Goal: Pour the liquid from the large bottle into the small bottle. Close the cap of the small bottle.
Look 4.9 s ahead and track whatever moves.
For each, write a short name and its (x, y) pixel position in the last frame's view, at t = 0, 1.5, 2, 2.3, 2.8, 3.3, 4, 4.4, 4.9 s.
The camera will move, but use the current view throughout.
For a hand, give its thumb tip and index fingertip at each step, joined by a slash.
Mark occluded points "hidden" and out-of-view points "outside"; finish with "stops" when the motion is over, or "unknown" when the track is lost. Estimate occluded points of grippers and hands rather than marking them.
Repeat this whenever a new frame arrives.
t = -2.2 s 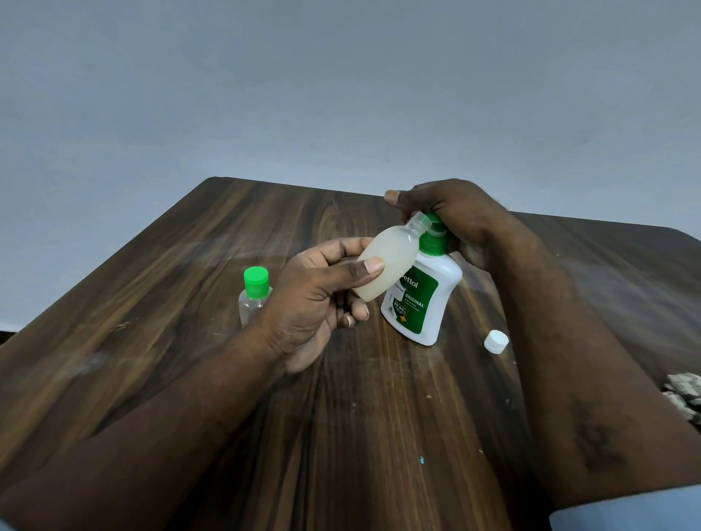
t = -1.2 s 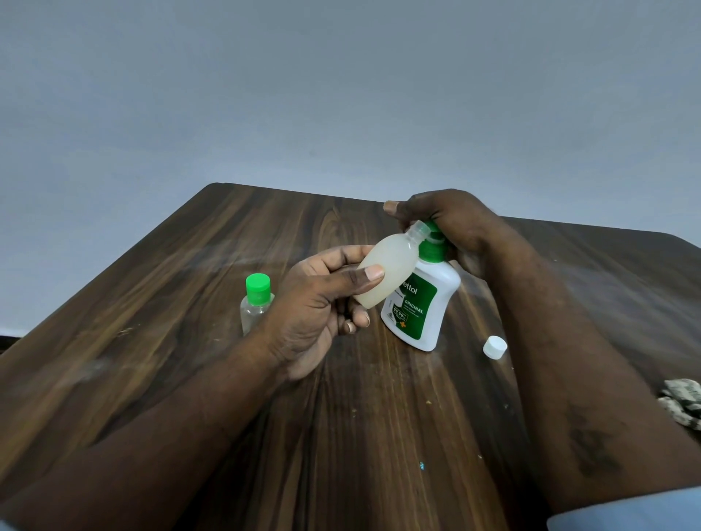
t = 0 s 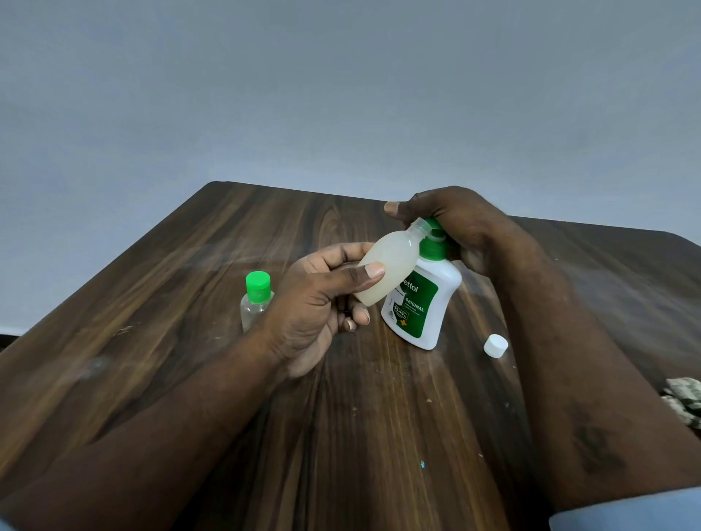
small oval translucent bottle: (389, 264) (388, 263) (389, 265) (391, 266) (392, 270) (382, 266) (386, 280) (391, 301) (391, 326)
left hand: (377, 270)/(383, 255) (377, 270)/(383, 255) (379, 274)/(387, 257) (380, 276)/(387, 259) (386, 280)/(387, 262) (384, 281)/(383, 255) (393, 293)/(388, 266) (397, 318)/(391, 288) (398, 345)/(397, 311)
right hand: (380, 209)/(401, 221) (382, 201)/(405, 218) (380, 204)/(405, 219) (374, 205)/(402, 220) (386, 195)/(412, 219) (388, 181)/(403, 209) (477, 178)/(478, 230) (463, 287)/(482, 308) (470, 349)/(485, 341)

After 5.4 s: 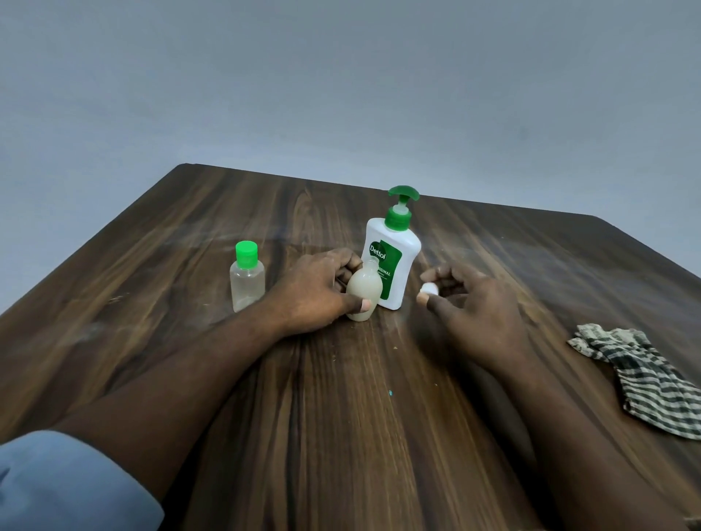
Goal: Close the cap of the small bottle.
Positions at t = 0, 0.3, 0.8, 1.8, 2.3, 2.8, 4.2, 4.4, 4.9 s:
white bottle cap: (429, 291) (403, 259) (373, 242) (365, 258) stops
left hand: (370, 305)/(367, 279) (363, 306)/(363, 273) (363, 303)/(364, 264) (363, 302)/(362, 276) (363, 301)/(366, 278) (360, 303)/(367, 278) (364, 302)/(369, 274) (365, 302)/(371, 275) (365, 302)/(367, 280)
right hand: (425, 296)/(425, 282) (389, 275)/(395, 246) (368, 246)/(377, 233) (369, 265)/(365, 247) (368, 264)/(374, 259) stops

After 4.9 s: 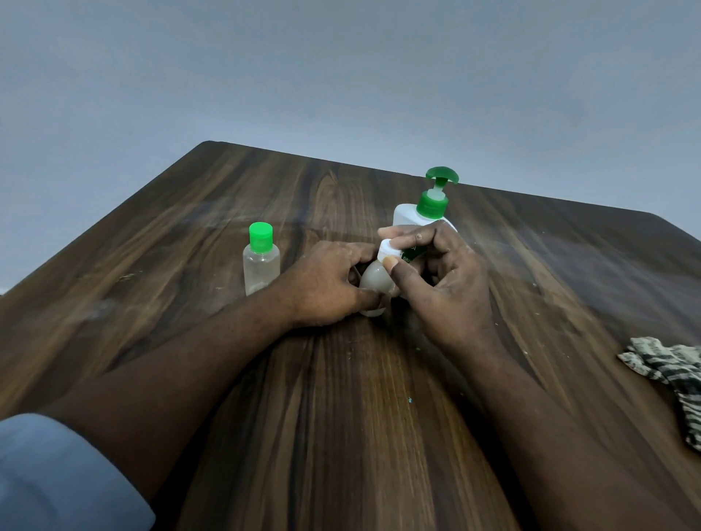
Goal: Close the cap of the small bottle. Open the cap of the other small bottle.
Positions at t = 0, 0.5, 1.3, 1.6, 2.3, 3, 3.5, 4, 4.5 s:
small oval translucent bottle: (377, 285) (376, 284) (379, 283) (380, 284) (379, 285) (319, 297) (192, 275) (209, 260) (231, 249)
white bottle cap: (389, 250) (388, 250) (390, 250) (393, 250) (388, 250) (322, 260) (185, 235) (204, 221) (227, 213)
small clear bottle: (262, 268) (262, 268) (262, 268) (262, 268) (262, 268) (262, 268) (262, 268) (276, 278) (313, 278)
green bottle cap: (261, 237) (261, 237) (261, 237) (261, 237) (261, 237) (261, 237) (261, 237) (281, 238) (317, 240)
left hand: (387, 297)/(391, 272) (383, 298)/(379, 279) (386, 296)/(383, 275) (385, 295)/(381, 276) (387, 302)/(378, 269) (352, 317)/(331, 296) (217, 291)/(192, 275) (228, 283)/(207, 262) (251, 273)/(236, 251)
right hand: (391, 260)/(400, 250) (383, 260)/(388, 240) (384, 257)/(383, 234) (386, 257)/(385, 238) (375, 258)/(399, 245) (352, 281)/(355, 257) (292, 298)/(300, 267) (264, 288)/(286, 255) (301, 290)/(318, 264)

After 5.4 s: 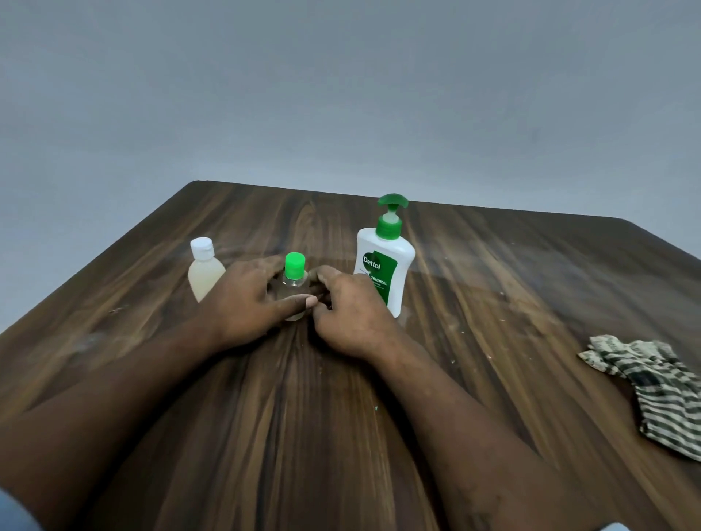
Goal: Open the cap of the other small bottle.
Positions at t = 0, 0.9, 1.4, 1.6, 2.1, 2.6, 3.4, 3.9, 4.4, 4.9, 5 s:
small clear bottle: (292, 293) (282, 297) (285, 298) (285, 299) (283, 294) (280, 294) (281, 297) (270, 270) (263, 260) (275, 263) (275, 261)
green bottle cap: (295, 265) (297, 268) (299, 269) (296, 271) (296, 268) (295, 267) (297, 269) (311, 259) (308, 288) hidden hidden
left hand: (318, 296)/(298, 285) (310, 311)/(307, 302) (312, 316)/(313, 293) (309, 317)/(310, 295) (308, 316)/(305, 294) (309, 315)/(311, 289) (309, 314)/(306, 295) (306, 286)/(288, 256) (295, 273)/(272, 243) (312, 273)/(284, 243) (311, 273)/(285, 242)
right hand: (320, 302)/(309, 286) (282, 271)/(308, 273) (292, 279)/(298, 267) (278, 286)/(310, 264) (292, 279)/(299, 255) (291, 279)/(301, 248) (284, 281)/(300, 253) (308, 269)/(323, 252) (303, 296)/(308, 295) (321, 285)/(317, 260) (321, 276)/(321, 257)

